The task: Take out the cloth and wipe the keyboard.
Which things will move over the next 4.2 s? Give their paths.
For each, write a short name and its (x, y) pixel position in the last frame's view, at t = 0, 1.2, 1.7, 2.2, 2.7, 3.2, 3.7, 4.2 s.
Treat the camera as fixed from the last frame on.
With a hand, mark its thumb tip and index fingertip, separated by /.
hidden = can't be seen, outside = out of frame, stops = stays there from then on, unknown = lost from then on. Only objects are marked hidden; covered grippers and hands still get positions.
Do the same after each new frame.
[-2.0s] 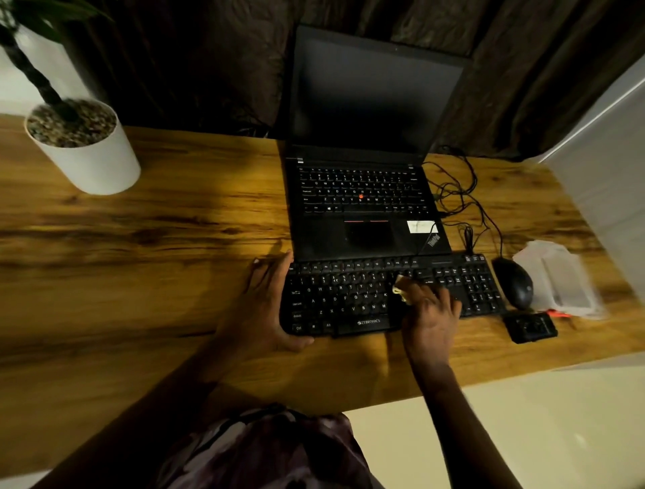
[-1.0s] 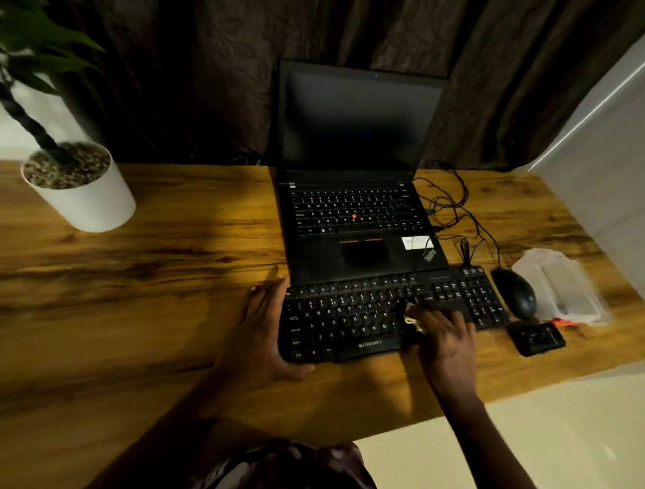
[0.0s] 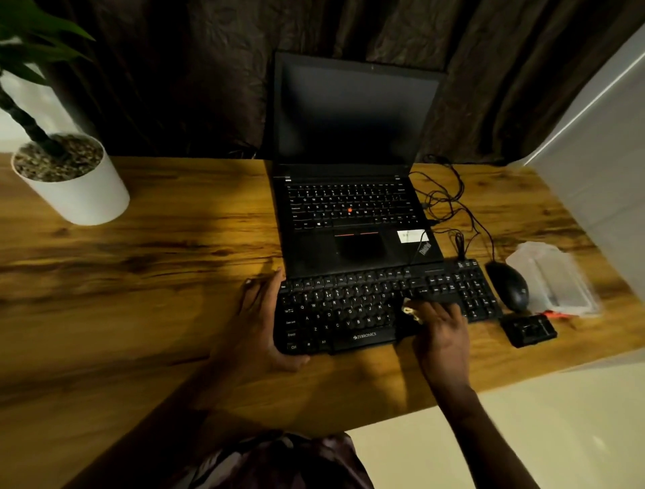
yellow cloth: (410, 311) (338, 324) (312, 325) (282, 341) (303, 337) (318, 339) (368, 329) (393, 324)
right hand: (424, 330)/(409, 307) (359, 342)/(335, 320) (321, 342)/(308, 325) (268, 351)/(276, 336) (312, 349)/(299, 337) (331, 355)/(313, 339) (388, 348)/(366, 327) (405, 344)/(390, 322)

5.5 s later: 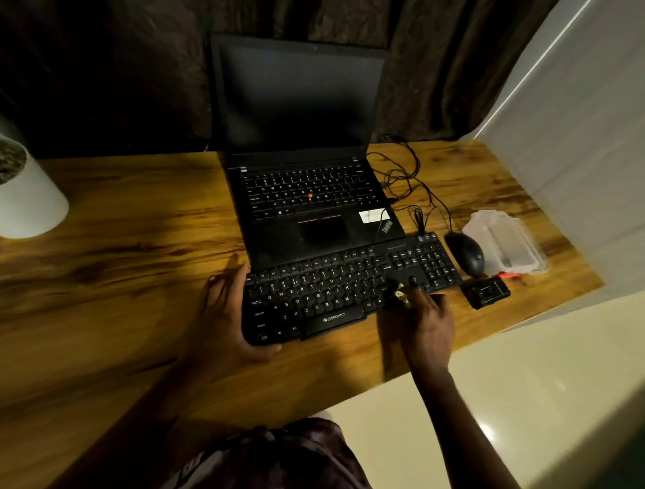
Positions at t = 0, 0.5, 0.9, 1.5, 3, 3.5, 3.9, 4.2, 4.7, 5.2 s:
yellow cloth: (402, 295) (384, 303) (368, 312) (320, 325) (384, 311) (415, 295) (424, 294) (446, 285) (440, 285) (432, 285)
left hand: (283, 350)/(245, 266) (285, 347)/(246, 266) (284, 346)/(244, 264) (282, 352)/(248, 265) (364, 341)/(346, 290) (377, 322)/(367, 298) (376, 320)/(369, 298) stops
right hand: (406, 325)/(403, 296) (388, 334)/(384, 302) (370, 331)/(366, 310) (320, 342)/(315, 323) (391, 319)/(385, 300) (425, 309)/(413, 291) (434, 307)/(421, 290) (456, 298)/(446, 282) (439, 301)/(436, 289) (435, 296)/(427, 277)

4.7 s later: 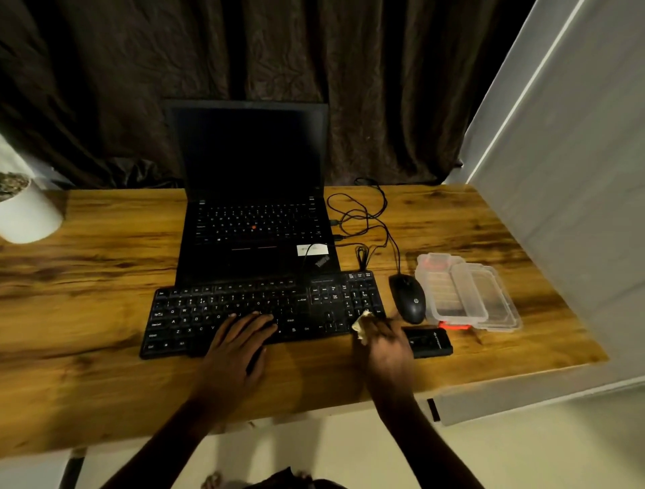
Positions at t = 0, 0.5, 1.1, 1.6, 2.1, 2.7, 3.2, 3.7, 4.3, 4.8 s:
yellow cloth: (362, 326) (349, 324) (371, 316) (363, 309) (347, 312) (365, 308) (358, 308) (349, 304) (324, 300) (306, 300)
right hand: (355, 343)/(359, 330) (348, 336)/(347, 315) (366, 332)/(369, 314) (369, 322)/(366, 315) (356, 330)/(350, 318) (373, 319)/(367, 313) (370, 318)/(363, 308) (359, 321)/(355, 308) (334, 326)/(324, 300) (323, 310)/(305, 283)

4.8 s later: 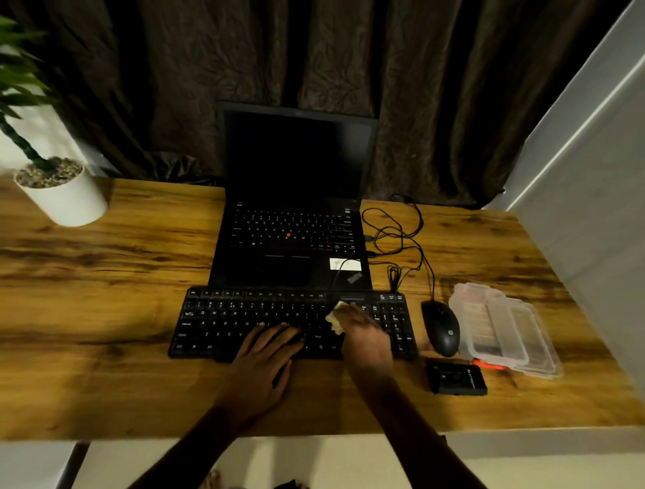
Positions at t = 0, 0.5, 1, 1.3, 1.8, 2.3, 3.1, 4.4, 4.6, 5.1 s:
yellow cloth: (337, 318) (357, 313) (397, 305) (387, 307) (371, 314) (376, 317) (364, 315) (253, 318) (276, 319) (271, 310)
left hand: (291, 363)/(299, 343) (290, 362)/(299, 341) (289, 363)/(299, 341) (290, 363)/(299, 341) (289, 362)/(300, 342) (290, 362)/(299, 342) (237, 354)/(231, 317) (229, 354)/(224, 315) (232, 356)/(222, 313) (227, 355)/(199, 302)
right hand: (353, 330)/(337, 300) (368, 329)/(353, 302) (409, 326)/(398, 299) (396, 326)/(393, 315) (384, 332)/(375, 305) (388, 337)/(380, 302) (368, 344)/(362, 314) (251, 339)/(247, 309) (277, 347)/(267, 311) (275, 334)/(265, 300)

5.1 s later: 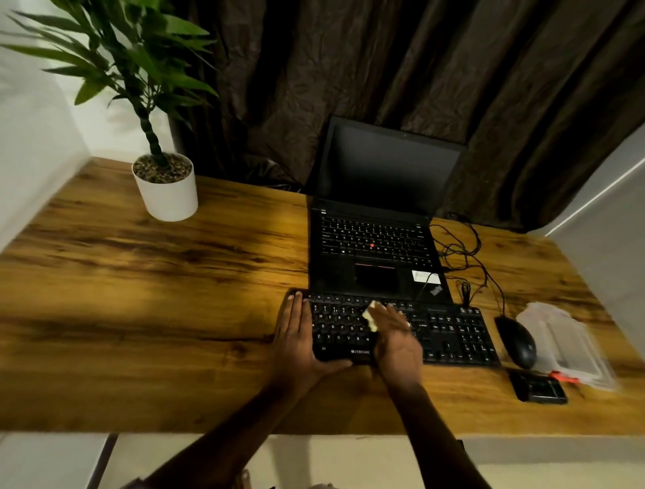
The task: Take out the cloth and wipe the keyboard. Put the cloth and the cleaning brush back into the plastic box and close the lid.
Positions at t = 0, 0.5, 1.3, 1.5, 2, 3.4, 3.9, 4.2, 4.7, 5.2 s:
yellow cloth: (376, 317) (325, 324) (401, 331) (342, 332) (344, 318) (540, 327) (612, 339) (640, 339) (627, 336) outside
left hand: (353, 357)/(307, 305) (342, 343)/(302, 297) (354, 355)/(303, 297) (346, 354)/(302, 297) (317, 334)/(300, 296) (449, 327)/(448, 309) (508, 319)/(505, 316) (551, 329)/(553, 314) (571, 359)/(563, 344) (590, 372)/(566, 355)
right hand: (381, 339)/(371, 307) (323, 336)/(316, 319) (390, 356)/(392, 321) (342, 351)/(322, 322) (341, 341)/(331, 307) (463, 314)/(454, 308) (525, 336)/(531, 316) (584, 340)/(591, 324) (561, 336)/(561, 317) (604, 333)/(608, 328)

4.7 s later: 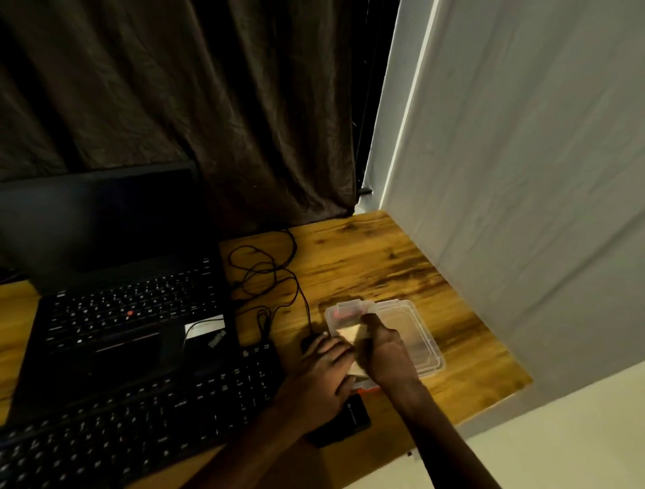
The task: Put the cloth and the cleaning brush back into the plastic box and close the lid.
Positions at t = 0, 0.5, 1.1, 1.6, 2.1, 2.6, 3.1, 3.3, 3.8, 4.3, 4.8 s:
yellow cloth: (354, 345) (367, 345) (374, 353) (374, 353) (374, 353) (374, 353) (374, 353) (374, 353) (374, 353) hidden hidden
black rectangular cleaning brush: (341, 422) (341, 422) (341, 422) (334, 417) (348, 354) (362, 342) (362, 349) stops
clear plastic lid: (409, 337) (401, 335) (402, 334) (403, 339) (413, 338) (413, 338) (401, 336) (400, 335) (410, 329) (370, 338) (364, 343)
left hand: (355, 372)/(357, 350) (373, 383)/(365, 361) (355, 405)/(336, 378) (330, 436)/(332, 389) (330, 368)/(349, 320) (351, 354)/(356, 316) (348, 356)/(349, 326) (349, 357)/(350, 330) (348, 356)/(349, 330) (332, 359)/(330, 309) (345, 324)/(341, 297)
right hand: (360, 337)/(363, 312) (404, 314)/(412, 305) (407, 338)/(414, 323) (398, 366)/(393, 352) (349, 384)/(354, 336) (352, 345)/(376, 334) (404, 338)/(422, 326) (398, 365)/(418, 328) (415, 319)/(417, 301) (338, 348)/(346, 318) (386, 353)/(391, 328)

